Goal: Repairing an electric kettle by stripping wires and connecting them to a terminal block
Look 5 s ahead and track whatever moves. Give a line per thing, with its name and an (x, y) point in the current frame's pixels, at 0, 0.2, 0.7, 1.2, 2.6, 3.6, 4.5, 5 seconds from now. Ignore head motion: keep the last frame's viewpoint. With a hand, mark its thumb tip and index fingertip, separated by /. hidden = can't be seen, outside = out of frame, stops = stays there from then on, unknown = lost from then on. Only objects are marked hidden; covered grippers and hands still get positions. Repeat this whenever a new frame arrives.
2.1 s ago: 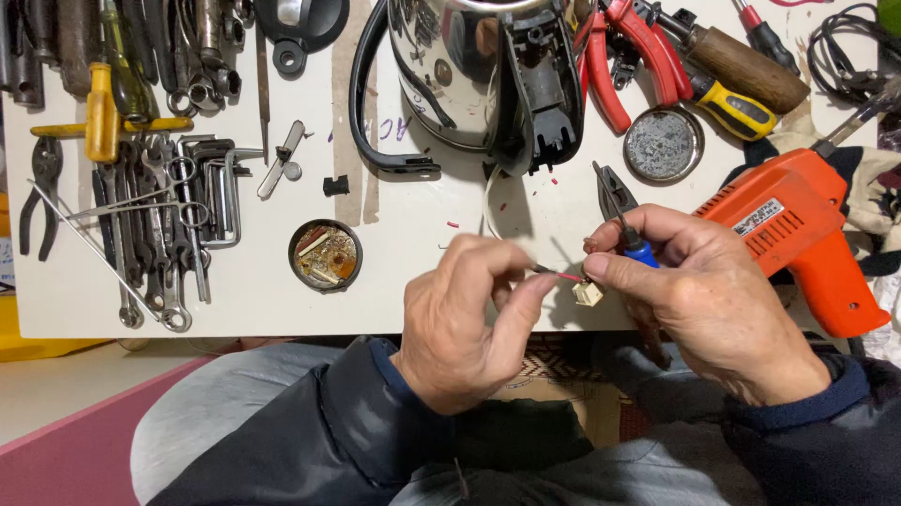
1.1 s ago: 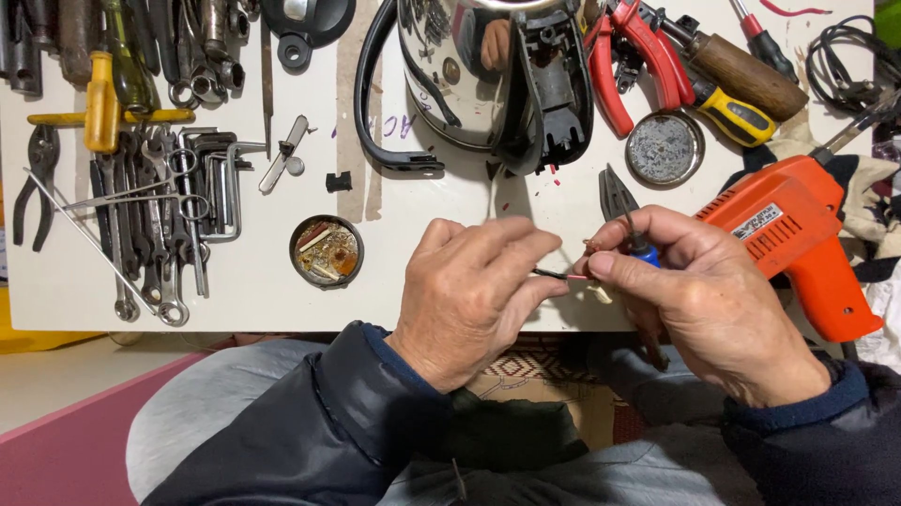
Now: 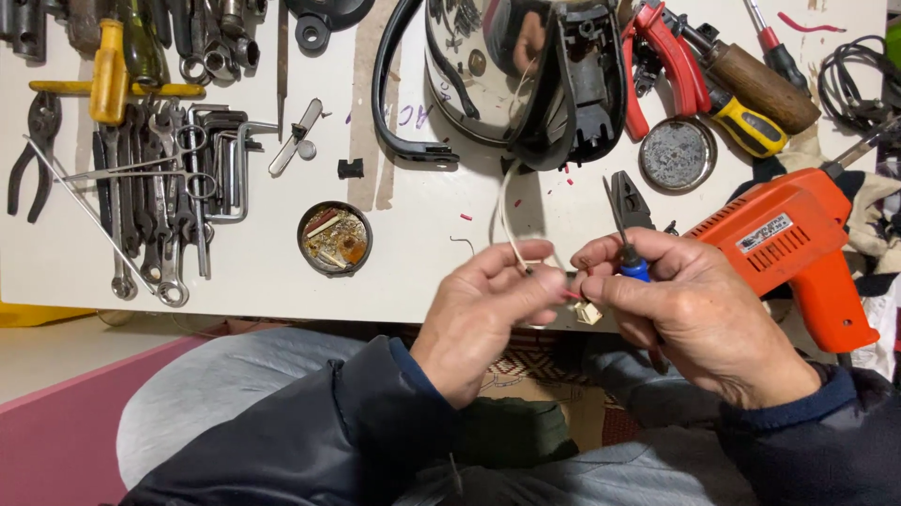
small blue-handled screwdriver: (631, 259) (630, 265) (627, 256) (628, 268) (582, 319) (596, 280) (628, 242) (608, 264)
cream switch block with red leads: (587, 312) (576, 305) (575, 323) (559, 304) (537, 339) (508, 309) (577, 328) (595, 305)
white kettle wires: (505, 218) (503, 219) (505, 219) (500, 218) (501, 219) (502, 217) (506, 183) (504, 182)
black insulating sleeve: (541, 283) (535, 283) (529, 281) (524, 277) (516, 286) (504, 283) (565, 235) (559, 239)
left hand: (560, 278)/(555, 253) (584, 317)/(571, 281) (577, 328)/(568, 303) (567, 317)/(572, 308) (562, 299)/(542, 320) (538, 309)/(515, 291) (548, 244)/(562, 243) (549, 245)/(565, 233)
right hand: (584, 282)/(583, 265) (576, 282)/(587, 272) (586, 286)/(592, 278) (584, 296)/(594, 302) (584, 323)/(579, 317) (552, 285)/(546, 274) (626, 255)/(588, 234) (614, 292)/(600, 258)

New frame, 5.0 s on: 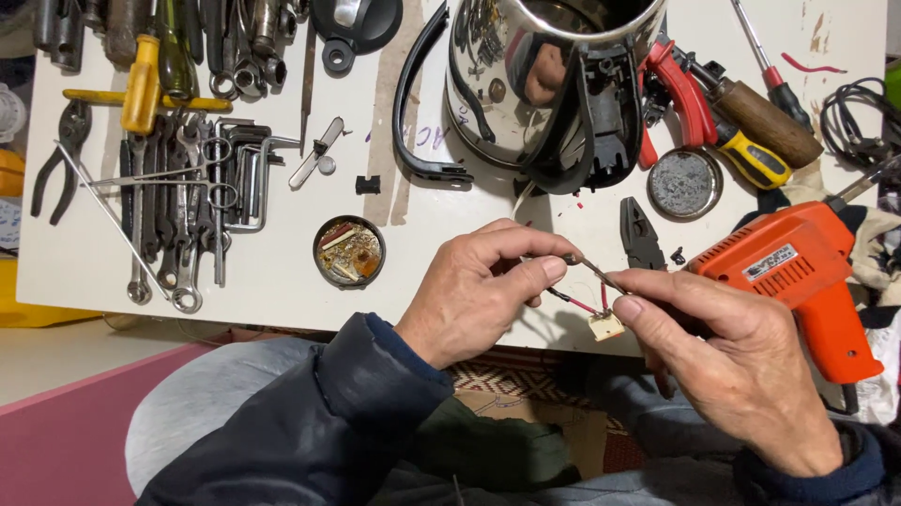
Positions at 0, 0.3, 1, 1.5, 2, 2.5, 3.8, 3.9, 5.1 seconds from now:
small blue-handled screwdriver: (617, 287) (621, 292) (653, 288) (664, 287) (638, 285) (579, 259) (571, 289) stops
cream switch block with red leads: (605, 326) (604, 327) (623, 315) (629, 323) (550, 350) (606, 355) (587, 352) (587, 348) hidden
white kettle wires: (520, 204) (520, 204) (531, 215) (531, 215) (514, 237) (534, 242) (533, 237) stops
black insulating sleeve: (570, 260) (570, 262) (577, 293) (578, 288) (572, 298) (565, 308) (571, 297) (569, 296) (585, 284)
left hand: (561, 266)/(576, 255) (559, 269)/(574, 258) (557, 310)/(588, 279) (546, 249)/(536, 239) (541, 278)/(553, 271) (553, 310)/(575, 291) (565, 301)/(566, 291) (564, 301)/(564, 293) (577, 290)/(578, 293)
right hand: (623, 314)/(609, 281) (618, 316)/(609, 282) (615, 305)/(616, 315) (623, 304)/(618, 311) (601, 282)/(596, 277) (570, 335)/(571, 266) (574, 321)/(572, 307) (573, 319)/(572, 305) (590, 306)/(580, 314)

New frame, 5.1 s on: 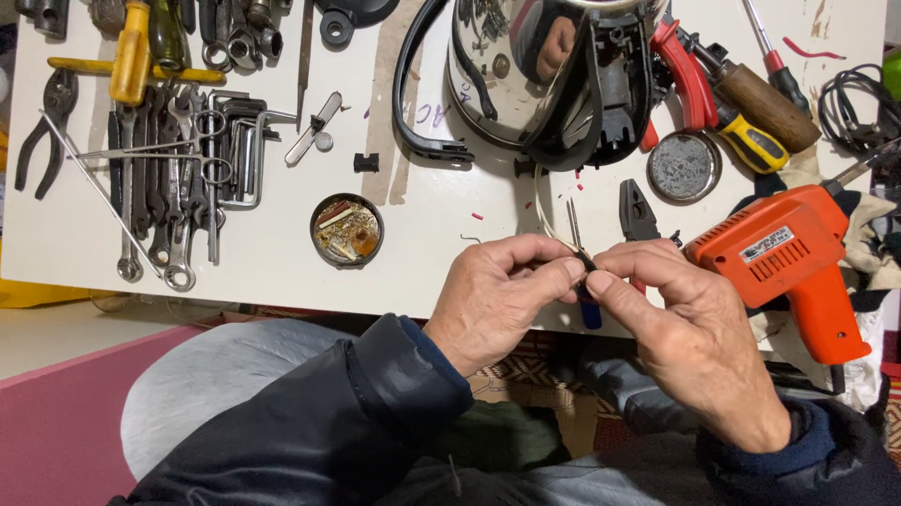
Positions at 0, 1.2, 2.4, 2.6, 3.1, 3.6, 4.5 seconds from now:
cream switch block with red leads: hidden (653, 284) (655, 277) (640, 286) (568, 309) (575, 315) hidden
black insulating sleeve: (587, 263) (595, 270) (594, 263) (577, 268) (564, 263) (571, 268) (560, 271)
left hand: (579, 269)/(580, 272) (577, 266)/(588, 256) (588, 285)/(578, 272) (582, 288)/(579, 289) (570, 277)/(566, 282) (564, 283)/(569, 283) (566, 283)/(574, 290)
right hand: (592, 284)/(581, 293) (610, 284)/(599, 276) (608, 277)/(604, 263) (597, 285)/(593, 273) (584, 287)/(577, 283) (584, 294)/(580, 286) (580, 299)/(576, 291)

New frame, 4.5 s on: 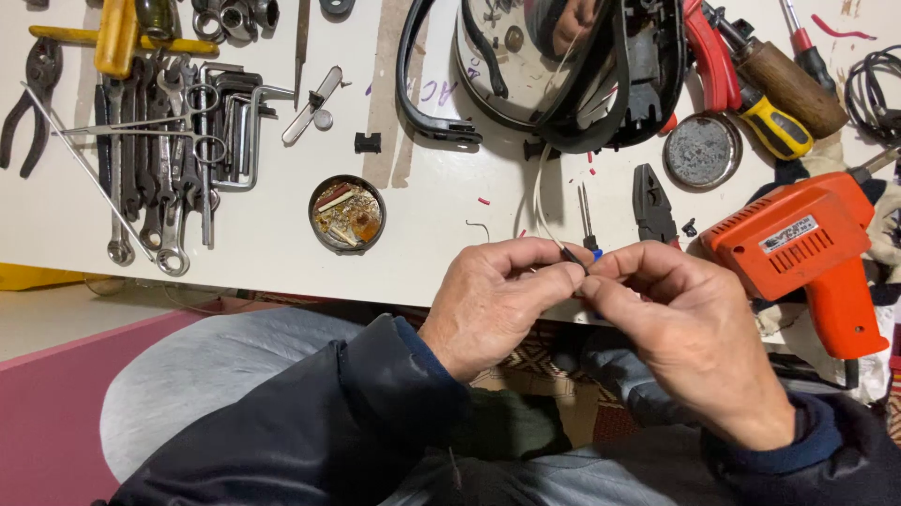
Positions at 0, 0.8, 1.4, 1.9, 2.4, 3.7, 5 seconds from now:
white kettle wires: (539, 200) (554, 203) (575, 207) (574, 210) (574, 208) (594, 216) (582, 206)
black insulating sleeve: (572, 259) (571, 268) (581, 277) (583, 283) (587, 281) stops
left hand: (579, 271)/(586, 279) (566, 282)/(597, 249) (569, 298)/(595, 255) (572, 302)/(604, 263) (571, 300)/(607, 260) (583, 295)/(601, 288) (590, 305)/(588, 285)
right hand: (592, 288)/(588, 280) (587, 276)/(585, 247) (587, 288)/(585, 299) (595, 287)/(580, 299) (596, 281)/(588, 291) (609, 259)/(590, 259) (597, 272)/(593, 280)

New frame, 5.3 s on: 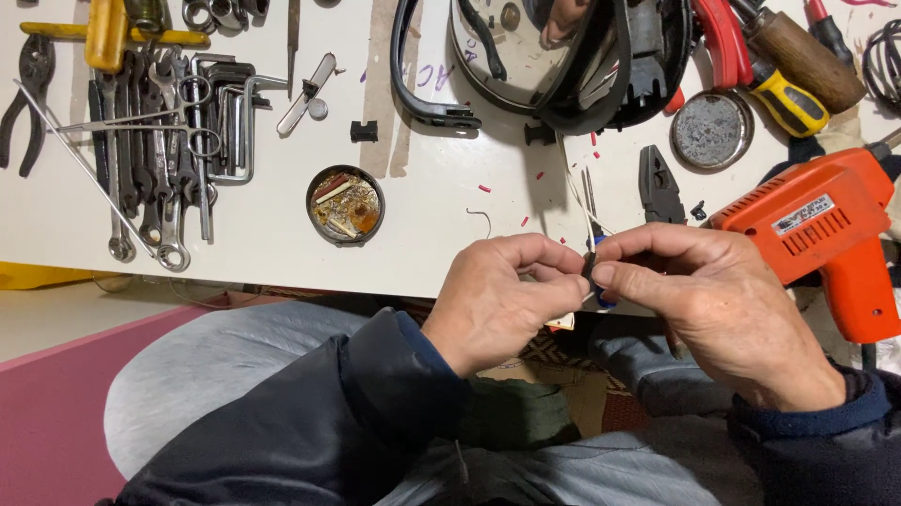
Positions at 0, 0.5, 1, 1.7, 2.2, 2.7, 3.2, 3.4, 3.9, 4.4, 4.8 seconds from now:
left hand: (584, 288)/(583, 276) (570, 288)/(573, 273) (532, 225)/(565, 243) (578, 278)/(587, 282) (582, 290)/(583, 294) (582, 289)/(599, 293) (588, 289)/(599, 295) (584, 288)/(597, 294) (583, 294)/(587, 317) (587, 287)/(591, 312) (576, 299)/(588, 319)

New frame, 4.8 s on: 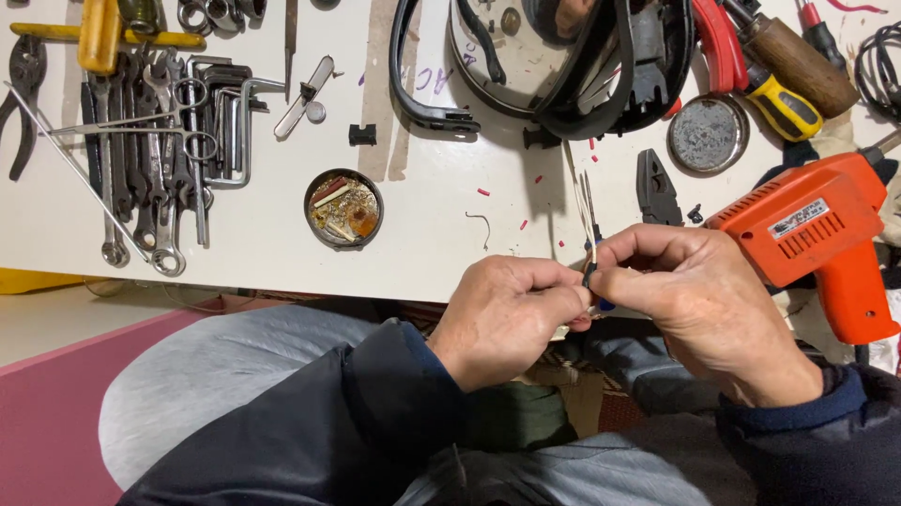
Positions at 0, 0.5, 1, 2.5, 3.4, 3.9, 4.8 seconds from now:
cream switch block with red leads: (560, 332) (565, 324) (572, 310) hidden hidden hidden hidden
white kettle wires: (580, 198) (576, 203) (579, 198) (579, 202) (573, 205) (564, 212) (556, 198)
left hand: (576, 303)/(588, 323) (573, 282)/(566, 279) (581, 275)/(588, 282) (573, 278)/(577, 285) (585, 271)/(580, 281) (562, 286)/(558, 295) (566, 266)/(566, 269)
right hand: (597, 285)/(594, 279) (576, 299)/(578, 302) (593, 285)/(591, 281) (603, 298)/(590, 288) (607, 282)/(597, 273) (593, 290)/(582, 295) (594, 275)/(593, 265)

